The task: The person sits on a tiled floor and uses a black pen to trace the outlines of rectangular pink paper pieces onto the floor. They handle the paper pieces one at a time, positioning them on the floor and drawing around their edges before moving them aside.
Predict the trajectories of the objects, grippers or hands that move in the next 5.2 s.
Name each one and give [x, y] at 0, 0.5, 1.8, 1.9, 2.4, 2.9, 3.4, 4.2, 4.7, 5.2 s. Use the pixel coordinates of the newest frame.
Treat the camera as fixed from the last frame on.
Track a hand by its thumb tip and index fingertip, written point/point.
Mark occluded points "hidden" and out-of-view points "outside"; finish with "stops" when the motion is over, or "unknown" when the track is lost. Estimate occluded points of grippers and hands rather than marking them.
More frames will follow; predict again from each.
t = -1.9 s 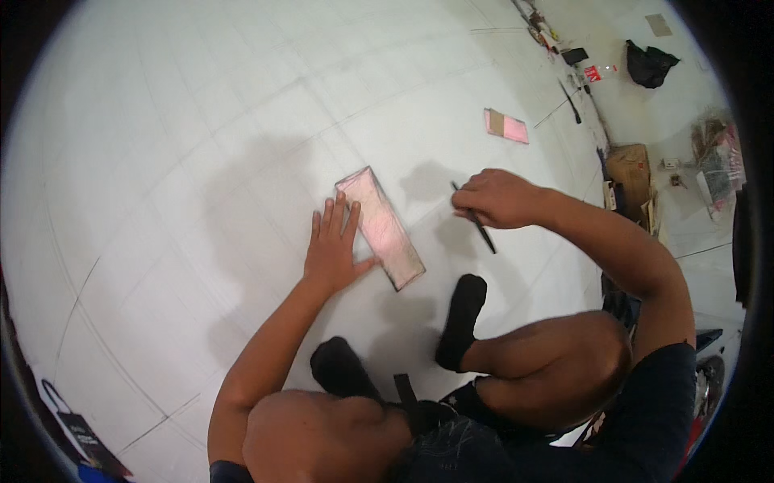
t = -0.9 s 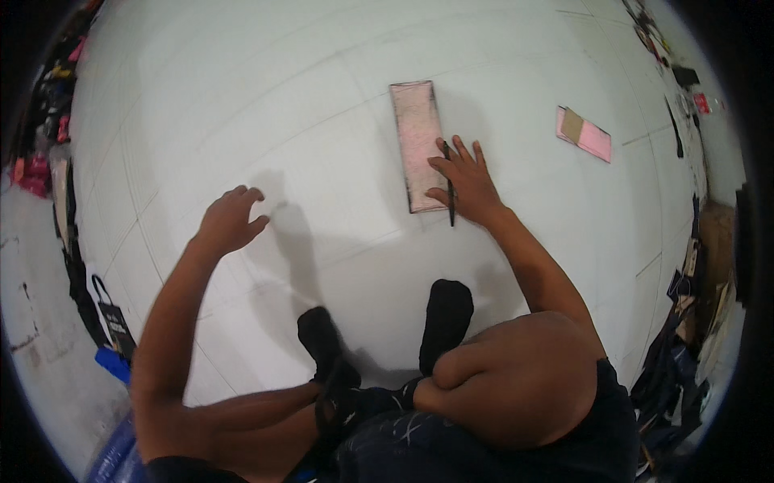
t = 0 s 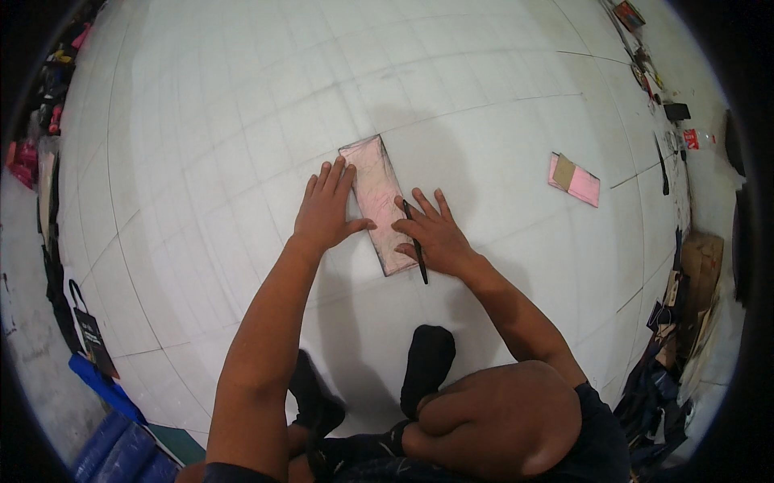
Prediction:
black pen: [416, 243] [416, 242] [415, 241] [416, 240] [440, 258] [424, 283] [431, 276] [432, 173] [394, 152] [443, 288]
right hand: [400, 249]/[397, 226] [401, 248]/[397, 224] [398, 247]/[396, 223] [398, 246]/[397, 222] [416, 252]/[414, 231] [400, 284]/[401, 276] [406, 278]/[410, 270] [412, 175]/[412, 165] [389, 153]/[383, 139] [433, 277]/[431, 270]

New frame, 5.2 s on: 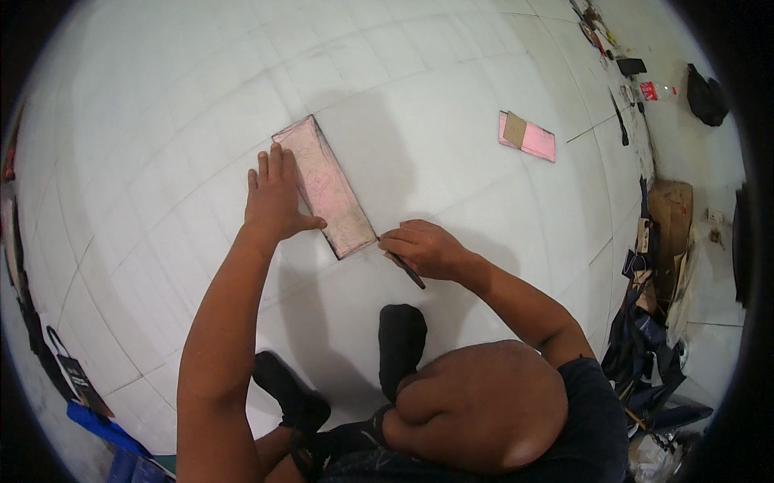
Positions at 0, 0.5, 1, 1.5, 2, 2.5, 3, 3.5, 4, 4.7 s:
black pen: [402, 263] [367, 197] [390, 155] [396, 247] [406, 230] [415, 244] stops
long pink paper template: [324, 187] [324, 187] [324, 187] [357, 174] [371, 169] [364, 174] stops
left hand: [317, 227]/[284, 152] [315, 228]/[283, 151] [317, 227]/[284, 152] [360, 210]/[334, 140] [335, 209]/[312, 170] [346, 207]/[316, 158] [361, 209]/[332, 151] [353, 201]/[326, 140] [354, 201]/[325, 139] [361, 211]/[325, 139]
right hand: [390, 253]/[387, 246] [366, 218]/[375, 211] [365, 161]/[363, 149] [387, 239]/[381, 223] [393, 225]/[395, 205] [407, 234]/[406, 222] [398, 237]/[401, 229] stops

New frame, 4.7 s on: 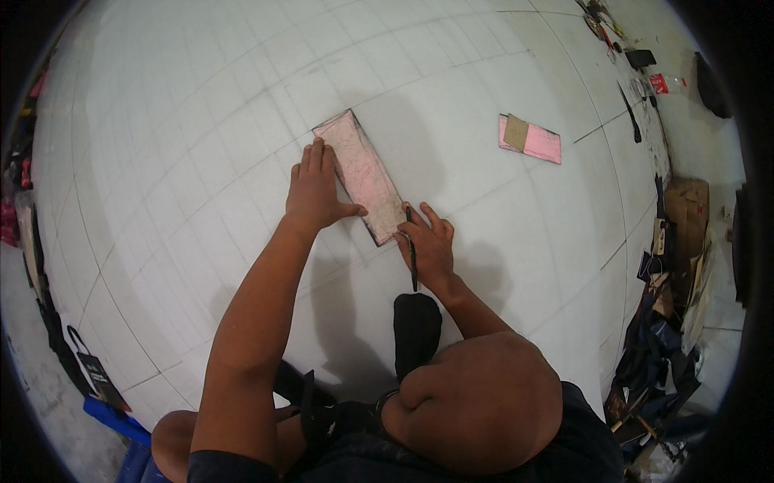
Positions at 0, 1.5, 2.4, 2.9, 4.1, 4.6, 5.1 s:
black pen: [412, 249] [415, 249] [450, 230] [384, 269] [389, 161] [440, 251] [391, 173]
right hand: [398, 236]/[401, 227] [390, 252]/[388, 246] [422, 229]/[425, 223] [375, 264]/[374, 251] [381, 159]/[375, 148] [426, 243]/[422, 234] [391, 193]/[403, 191]

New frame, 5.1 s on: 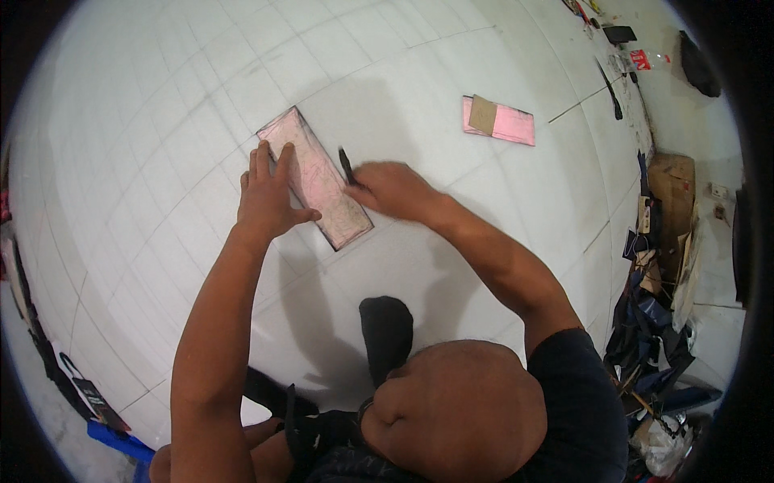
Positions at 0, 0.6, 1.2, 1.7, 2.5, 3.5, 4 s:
black pen: [347, 169] [356, 177] [407, 191] [456, 232] [481, 120] [406, 221] [404, 221]
long pink paper template: [316, 179] [316, 179] [379, 148] [382, 148] [382, 148] [364, 146] [358, 146]
short pink paper template with brown patch: [498, 121] [498, 121] [498, 121] [498, 121] [500, 119] [507, 183] [507, 183]
left hand: [311, 218]/[287, 144] [317, 219]/[292, 149] [349, 208]/[326, 180] [361, 213]/[337, 180] [352, 199]/[322, 154] [353, 175]/[320, 116] [349, 173]/[316, 114]
right hand: [348, 192]/[362, 187] [340, 175]/[337, 164] [392, 190]/[392, 168] [443, 228]/[448, 210] [463, 123]/[475, 104] [392, 217]/[391, 199] [390, 217]/[389, 200]

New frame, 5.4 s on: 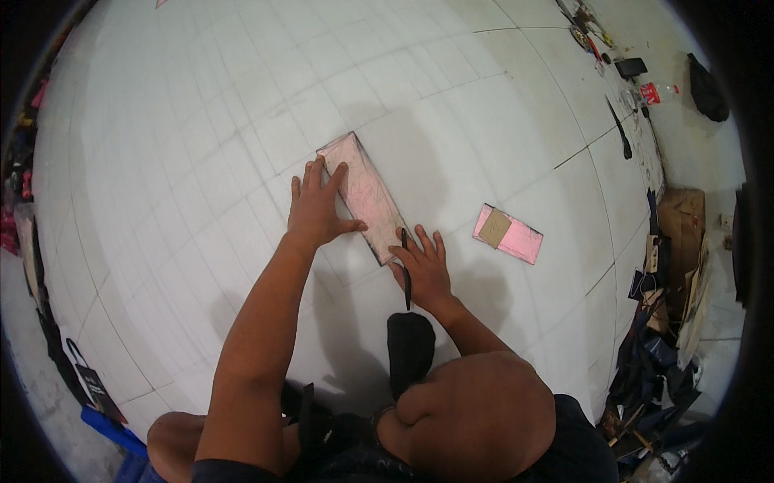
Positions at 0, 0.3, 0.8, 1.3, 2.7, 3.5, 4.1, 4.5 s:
black pen: [406, 269] [406, 268] [418, 270] [415, 270] [412, 167] [410, 216] [441, 265] [418, 231]
right hand: [393, 265]/[393, 248] [395, 265]/[393, 247] [395, 268]/[394, 263] [391, 269]/[392, 266] [392, 166]/[391, 158] [398, 208]/[394, 200] [426, 262]/[424, 250] [409, 240]/[417, 239]

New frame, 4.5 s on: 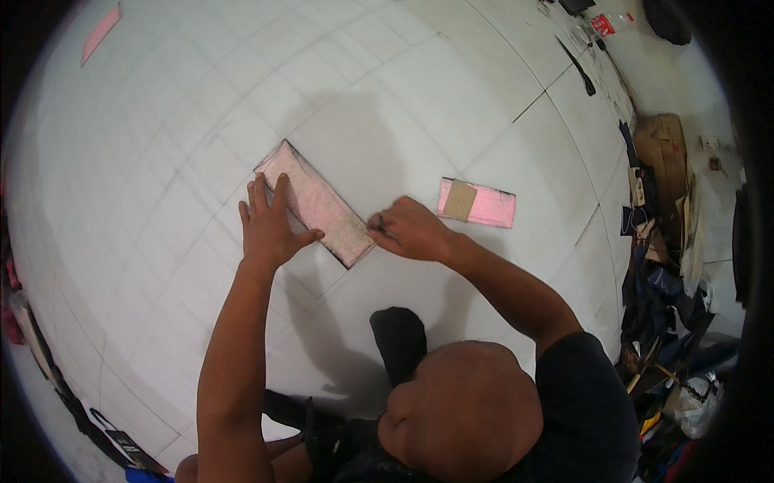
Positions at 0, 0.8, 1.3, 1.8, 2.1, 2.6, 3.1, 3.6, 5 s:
black pen: [380, 225] [398, 234] [412, 228] [411, 227] [411, 226] [411, 227] [410, 228] [410, 228] [438, 208]
long pink paper template: [316, 204] [341, 204] [351, 175] stops
left hand: [317, 237]/[280, 176] [348, 239]/[303, 184] [351, 203]/[306, 152] [346, 203]/[302, 153] [346, 202]/[302, 152] [352, 209]/[300, 151] [351, 211]/[306, 148] stops
right hand: [372, 236]/[381, 232] [382, 232]/[378, 215] [397, 224]/[398, 205] [395, 223]/[398, 203] [394, 223]/[399, 204] [392, 223]/[397, 204] [391, 226]/[396, 204] [390, 227]/[397, 205] [415, 220]/[417, 215]

